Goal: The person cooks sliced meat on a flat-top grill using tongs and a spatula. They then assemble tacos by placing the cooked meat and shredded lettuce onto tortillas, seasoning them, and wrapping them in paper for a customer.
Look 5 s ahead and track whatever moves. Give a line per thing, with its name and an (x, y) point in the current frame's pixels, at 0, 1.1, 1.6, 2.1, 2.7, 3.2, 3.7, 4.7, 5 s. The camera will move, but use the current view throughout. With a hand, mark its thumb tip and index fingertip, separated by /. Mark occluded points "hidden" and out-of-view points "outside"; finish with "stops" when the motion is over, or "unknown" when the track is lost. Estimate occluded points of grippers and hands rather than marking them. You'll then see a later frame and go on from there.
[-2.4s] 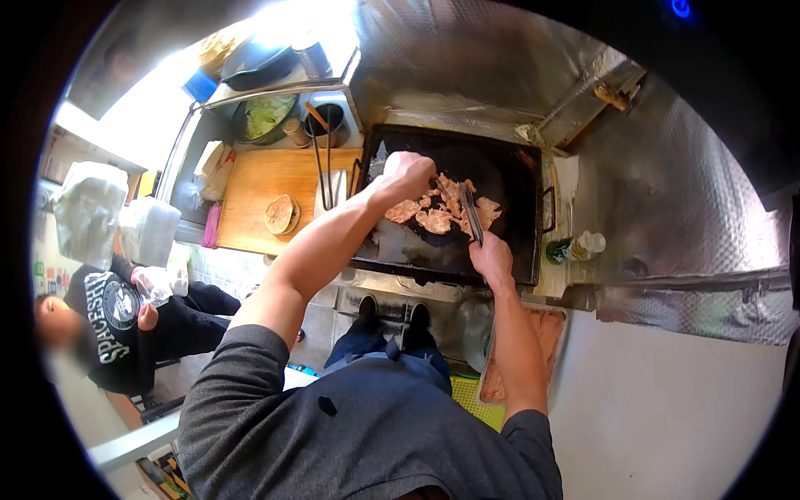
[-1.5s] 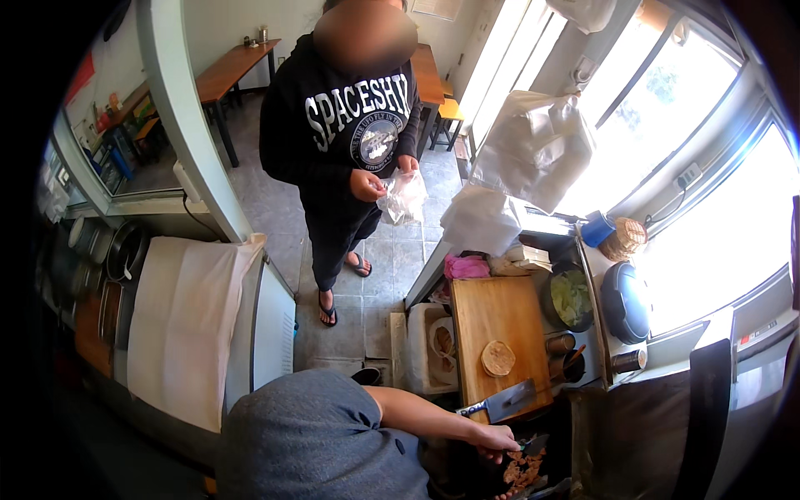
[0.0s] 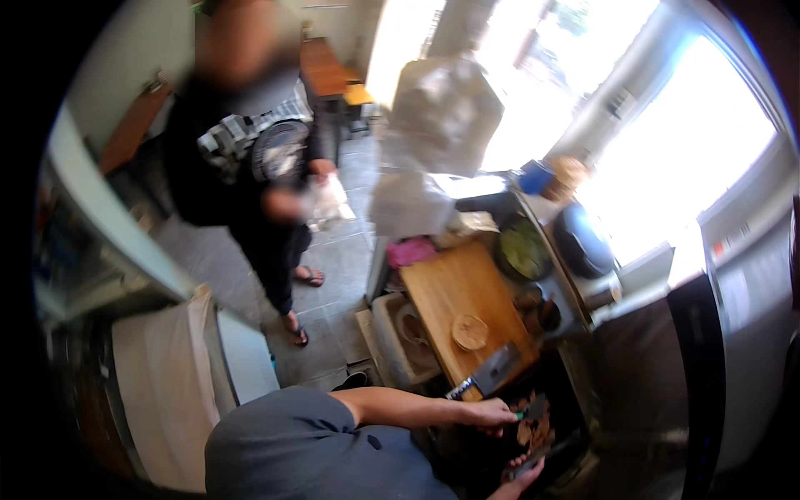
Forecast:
green-handled metal spatula: (530, 411) (532, 432) (520, 417) (519, 406) (536, 445) (535, 429) (533, 413) (544, 413) (548, 411)
long metal tongs: (540, 455) (534, 456) (509, 458) (520, 452) (534, 475) (537, 460) (547, 449) (551, 456) (554, 452)
left hand: (518, 415)/(507, 427) (511, 437)/(521, 428) (513, 418)/(518, 411) (502, 412)/(511, 406) (523, 444)/(532, 441) (528, 432)/(536, 427) (517, 416)/(527, 412) (518, 414)/(531, 413) (526, 419)/(537, 411)
right hand: (545, 454)/(531, 450) (523, 470)/(519, 474) (501, 476)/(501, 478) (509, 474)/(510, 474) (521, 489)/(519, 493) (524, 477)/(524, 479) (538, 463)/(537, 467) (542, 465)/(539, 470) (538, 470)/(539, 472)

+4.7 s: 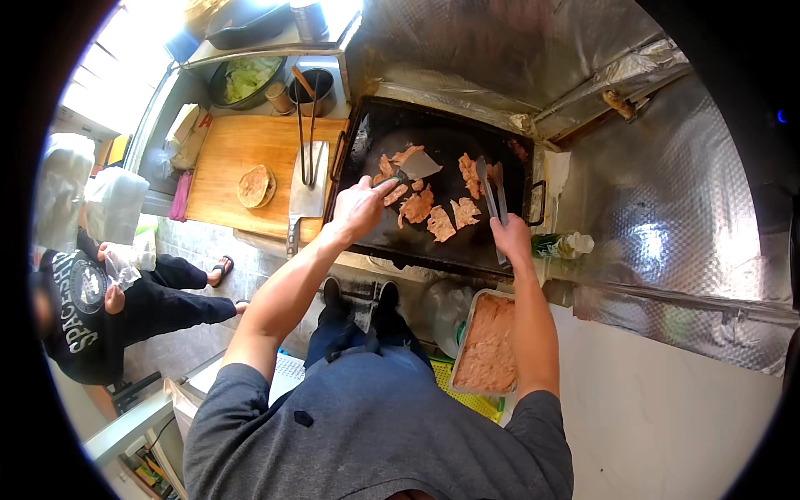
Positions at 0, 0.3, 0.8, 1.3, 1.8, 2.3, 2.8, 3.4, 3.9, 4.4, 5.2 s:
green-handled metal spatula: (410, 170) (409, 165) (423, 191) (415, 184) (407, 178) (402, 164) (387, 182) (410, 193) (370, 201) (384, 187) (404, 170)
long metal tongs: (495, 200) (489, 195) (487, 209) (486, 195) (485, 213) (469, 212) (460, 242) (464, 236) (455, 251) (515, 268) (479, 251)
left hand: (376, 200)/(395, 183) (390, 197)/(396, 177) (410, 195)/(411, 192) (435, 188)/(439, 184) (395, 184)/(402, 174) (382, 193)/(391, 175) (365, 216)/(374, 195) (381, 217)/(395, 196) (349, 226)/(359, 207) (470, 246)/(477, 233) (384, 198)/(390, 178)
right hand: (492, 220)/(500, 225) (489, 231)/(497, 230) (492, 234)/(502, 238) (485, 223)/(492, 226) (486, 233)/(494, 235) (475, 238)/(485, 241) (469, 275)/(479, 277) (471, 263)/(480, 265) (461, 283)/(470, 284) (505, 300)/(507, 297) (477, 278)/(479, 278)

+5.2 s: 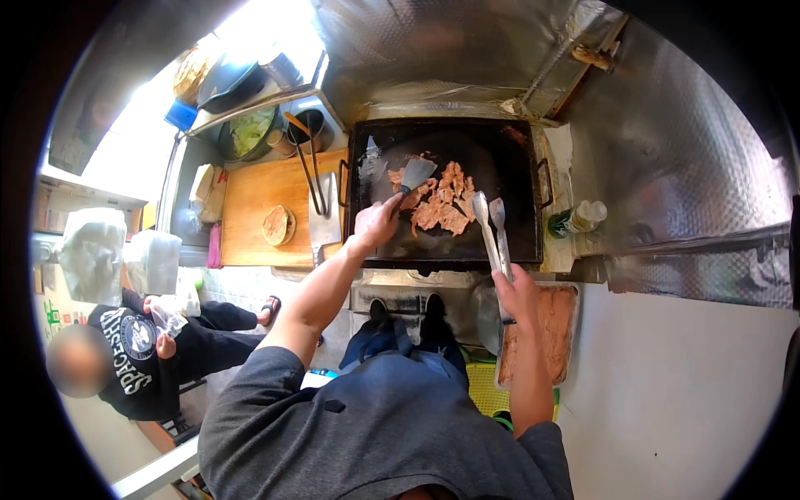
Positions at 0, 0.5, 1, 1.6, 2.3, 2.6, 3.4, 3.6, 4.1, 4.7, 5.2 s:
green-handled metal spatula: (410, 181) (382, 205) (371, 202) (371, 225) (369, 216) (363, 215) (369, 213) (393, 224) (407, 216) (363, 222) (359, 222)
long metal tongs: (496, 244) (450, 222) (423, 228) (408, 205) (441, 238) (436, 245) (432, 252) (463, 244) (472, 243) (495, 238) (496, 184)
pile of sliced meat: (438, 200) (438, 200) (438, 200) (433, 191) (432, 195) (431, 194) (422, 196) (422, 196) (423, 193) (431, 195) (431, 195)
left hand: (397, 212)/(400, 191) (365, 240)/(369, 217) (360, 235)/(360, 215) (354, 250)/(365, 233) (354, 248)/(361, 228) (351, 248)/(355, 228) (357, 248)/(362, 227) (372, 256)/(381, 235) (383, 247)/(397, 226) (358, 266)/(358, 243) (418, 278)/(426, 279)
right hand: (498, 271)/(502, 271) (459, 250)/(469, 251) (436, 246)/(444, 249) (429, 231)/(440, 229) (456, 264)/(466, 266) (455, 270)/(465, 267) (457, 276)/(468, 275) (473, 274)/(485, 275) (487, 276)/(496, 276) (500, 255)/(499, 259) (525, 217)/(537, 204)

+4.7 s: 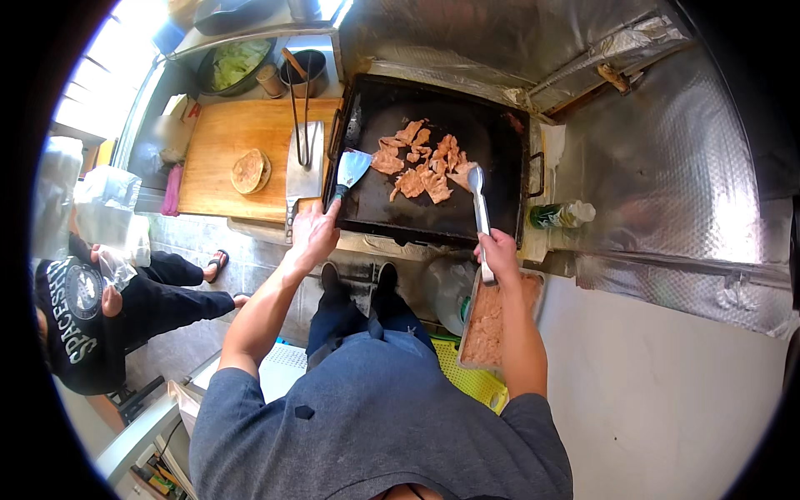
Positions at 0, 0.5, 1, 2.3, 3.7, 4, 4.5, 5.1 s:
green-handled metal spatula: (346, 179) (345, 179) (345, 179) (345, 179) (347, 170) (341, 167) (355, 167) (362, 162)
long metal tongs: (481, 217) (498, 166) (572, 174) hidden (587, 170) stops
long metal tongs: (301, 119) (301, 119) (301, 119) (363, 149) (444, 226) (435, 220) (431, 231) (440, 170)
left hand: (333, 227)/(336, 201) (385, 246)/(393, 249) (391, 243)/(399, 245) (346, 219)/(342, 223) (336, 198)/(334, 203) (332, 196)/(330, 202) (344, 190)/(339, 197) (346, 188)/(344, 195)
right hand: (480, 234)/(477, 238) (517, 203)/(530, 192) (599, 182)/(593, 161) (351, 188)/(344, 194) (444, 244)/(443, 252) (438, 243)/(431, 251) (432, 247)/(428, 256) (438, 188)/(439, 197)

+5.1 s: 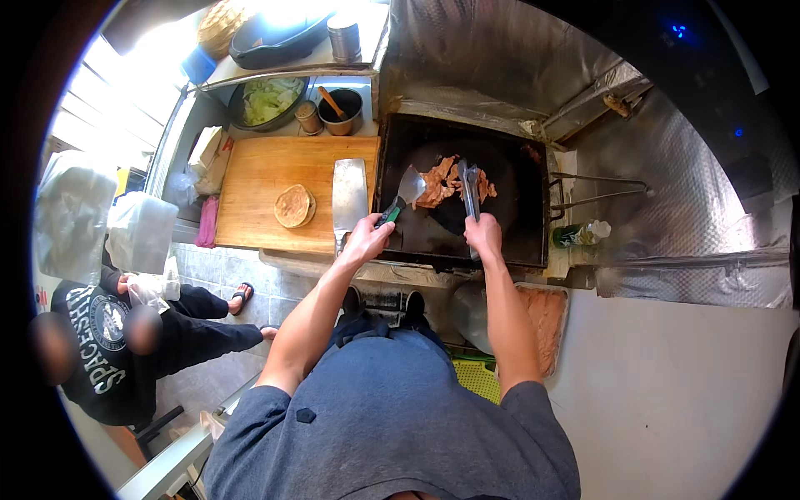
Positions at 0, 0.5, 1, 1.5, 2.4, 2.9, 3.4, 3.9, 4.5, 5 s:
green-handled metal spatula: (402, 199) (396, 199) (400, 195) (387, 194) (401, 192) (393, 198) (392, 224) stops
long metal tongs: (471, 203) (455, 196) (497, 226) (468, 220) (449, 224) (439, 225) (460, 214) (451, 222) (438, 227) (341, 246)
pile of sliced meat: (448, 184) (438, 185) (442, 190) (431, 186) (426, 188) (426, 185) (441, 172) (432, 179) (423, 183) (318, 205)
round split flatbread: (295, 206) (295, 206) (295, 206) (295, 206) (295, 206) (295, 206) (295, 206) (313, 200) (318, 208) (305, 206)
left hand: (391, 224)/(388, 229) (387, 226)/(385, 230) (390, 222)/(386, 228) (380, 221)/(380, 226) (393, 217)/(391, 224) (383, 223)/(382, 220) (335, 215)/(329, 203) (298, 195)/(297, 201) (302, 208)/(311, 206) (290, 210)/(300, 206)
right hand: (471, 218)/(471, 226) (464, 209)/(463, 218) (496, 238)/(492, 249) (471, 237)/(466, 245) (454, 240)/(452, 249) (444, 239)/(437, 245) (467, 240)/(466, 252) (454, 251)/(453, 264) (443, 256)/(442, 267) (348, 261)/(348, 271)

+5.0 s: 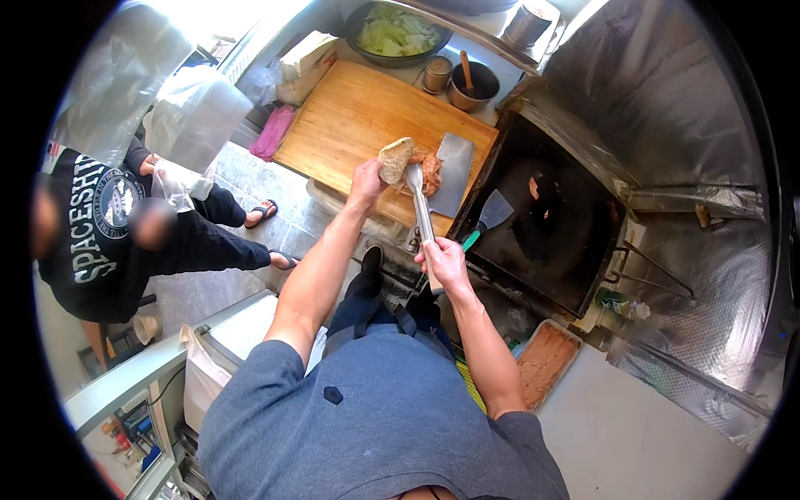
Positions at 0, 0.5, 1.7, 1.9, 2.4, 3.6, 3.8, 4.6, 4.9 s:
long metal tongs: (424, 222) (502, 253) (523, 225) (521, 225) stops
steel seasoning shaker: (436, 74) (436, 74) (436, 74) (435, 74) (451, 91) (452, 175) (460, 171) (460, 180) (463, 185)
left hand: (380, 159)/(392, 159) (380, 163)/(389, 161) (407, 159)/(401, 150) (440, 104)/(436, 75) (446, 104)/(453, 69) (387, 170)/(383, 164) (388, 169)/(385, 163) (389, 170)/(386, 164) (435, 187)/(428, 150)
right hand: (426, 242)/(421, 250) (500, 278)/(495, 285) (512, 254)/(518, 260) (503, 254)/(525, 251) (498, 204)/(504, 191) (462, 160)/(473, 156) (475, 156)/(477, 156) (480, 166)/(478, 168) (491, 171)/(470, 176)

